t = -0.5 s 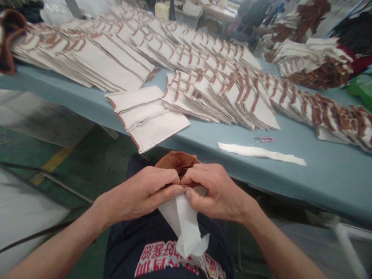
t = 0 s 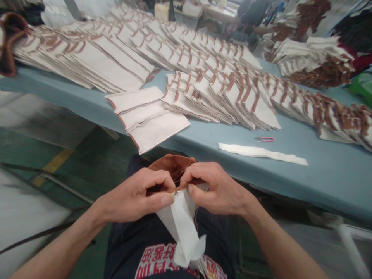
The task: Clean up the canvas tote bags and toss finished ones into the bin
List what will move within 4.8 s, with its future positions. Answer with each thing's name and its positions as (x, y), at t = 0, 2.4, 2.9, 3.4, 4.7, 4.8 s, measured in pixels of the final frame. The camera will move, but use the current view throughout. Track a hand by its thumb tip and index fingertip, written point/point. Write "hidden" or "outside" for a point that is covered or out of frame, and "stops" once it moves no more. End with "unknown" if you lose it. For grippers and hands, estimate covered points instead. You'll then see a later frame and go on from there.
cream canvas tote bag with brown trim: (180, 208) outside outside outside hidden hidden
cream canvas tote bag with brown trim: (148, 118) (148, 118) (148, 118) (137, 146) (191, 181) (190, 184)
left hand: (173, 193)/(165, 202) outside (95, 124)/(105, 129) (105, 109)/(124, 123) (186, 179)/(187, 176) (187, 179)/(187, 183)

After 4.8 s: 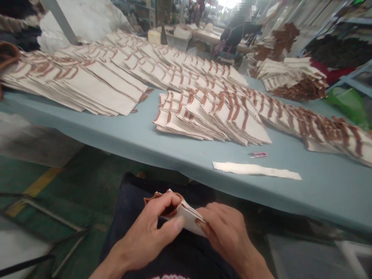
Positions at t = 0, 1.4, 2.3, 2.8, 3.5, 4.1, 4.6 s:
cream canvas tote bag with brown trim: (186, 216) (182, 237) (186, 236) (187, 238) (189, 238) (187, 240) (181, 238)
left hand: (181, 216)/(182, 220) (177, 229)/(178, 244) (180, 222)/(182, 235) (183, 223)/(181, 236) (183, 224)/(182, 236) (181, 222)/(174, 237) (173, 223)/(166, 235)
right hand: (200, 220)/(198, 220) (176, 228)/(186, 233) (184, 223)/(188, 231) (188, 224)/(189, 231) (192, 218)/(195, 229) (187, 220)/(191, 231) (175, 215)/(183, 221)

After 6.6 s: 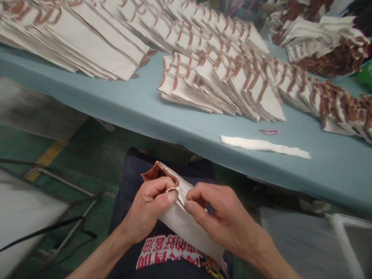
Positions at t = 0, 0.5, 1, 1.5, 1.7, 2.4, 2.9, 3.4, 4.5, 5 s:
cream canvas tote bag with brown trim: (183, 215) (183, 215) (182, 217) (183, 218) (182, 218) (184, 217) (185, 218) (172, 199) (172, 194) (173, 191)
left hand: (178, 192)/(166, 207) (178, 192)/(173, 207) (177, 193)/(171, 209) (178, 193)/(173, 208) (177, 192)/(172, 208) (179, 196)/(168, 212) (182, 192)/(170, 207) (170, 182)/(170, 198) (176, 187)/(172, 192) (180, 179)/(172, 188)
right hand: (187, 201)/(190, 212) (187, 201)/(190, 212) (186, 203)/(190, 214) (185, 201)/(191, 214) (185, 201)/(190, 209) (192, 207)/(197, 214) (191, 200)/(193, 207) (181, 192)/(183, 195) (178, 192)/(185, 201) (178, 189)/(185, 199)

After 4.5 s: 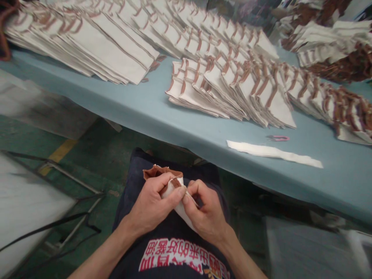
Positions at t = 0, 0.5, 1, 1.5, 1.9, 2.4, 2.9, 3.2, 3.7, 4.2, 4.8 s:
cream canvas tote bag with brown trim: (177, 197) (178, 193) (182, 167) (193, 166) (206, 182) (204, 182) (214, 179) (216, 179) (218, 179) (228, 179) (223, 180)
white fabric strip: (275, 153) (275, 153) (275, 153) (275, 153) (275, 153) (275, 153) (277, 148) (278, 148) (283, 148) (293, 148) (287, 149)
left hand: (181, 190)/(177, 194) (185, 182)/(178, 191) unknown
right hand: (183, 195)/(189, 205) (184, 192)/(190, 203) (186, 178)/(195, 188) (192, 174)/(198, 181) (230, 149)/(235, 143) (236, 139)/(233, 145) (237, 140)/(233, 147) (233, 142)/(233, 146) (241, 141)/(245, 151) (268, 137)/(259, 145) (254, 143)/(248, 148)

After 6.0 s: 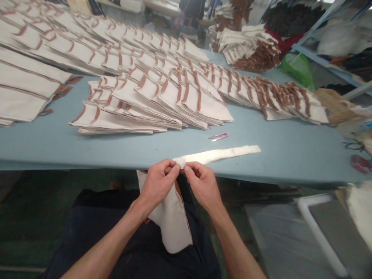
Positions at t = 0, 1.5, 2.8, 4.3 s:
cream canvas tote bag with brown trim: (169, 213) (164, 224) (161, 215) outside
white fabric strip: (215, 155) (211, 157) (291, 137) (94, 256)
left hand: (179, 167)/(177, 176) (180, 171)/(182, 156) (176, 174)/(178, 154) (80, 260)/(94, 256)
right hand: (185, 167)/(180, 170) (209, 157)/(208, 162) (330, 101)/(316, 104) (101, 184)/(117, 188)

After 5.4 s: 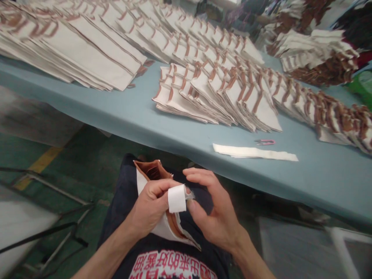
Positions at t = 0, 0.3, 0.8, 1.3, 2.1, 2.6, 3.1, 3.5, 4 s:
cream canvas tote bag with brown trim: (164, 209) (165, 211) (166, 206) (157, 201) (168, 204) (160, 198) (156, 196) (159, 198) (162, 194)
white fabric strip: (178, 198) (180, 212) (175, 189) (178, 196) (197, 187) (174, 191) (175, 189) stops
left hand: (188, 196)/(188, 198) (196, 212)/(191, 212) (191, 200)/(190, 203) (142, 180)/(148, 208) (162, 192)/(165, 203) (168, 189)/(164, 199) (161, 184)/(171, 194) (162, 184)/(173, 192) (168, 188)/(173, 193)
right hand: (192, 200)/(187, 182) (182, 207)/(174, 203) (177, 195)/(174, 202) (179, 199)/(175, 204) (195, 190)/(193, 193) (172, 190)/(174, 202) (172, 187)/(176, 198) (175, 186)/(180, 197) (175, 184)/(179, 195)

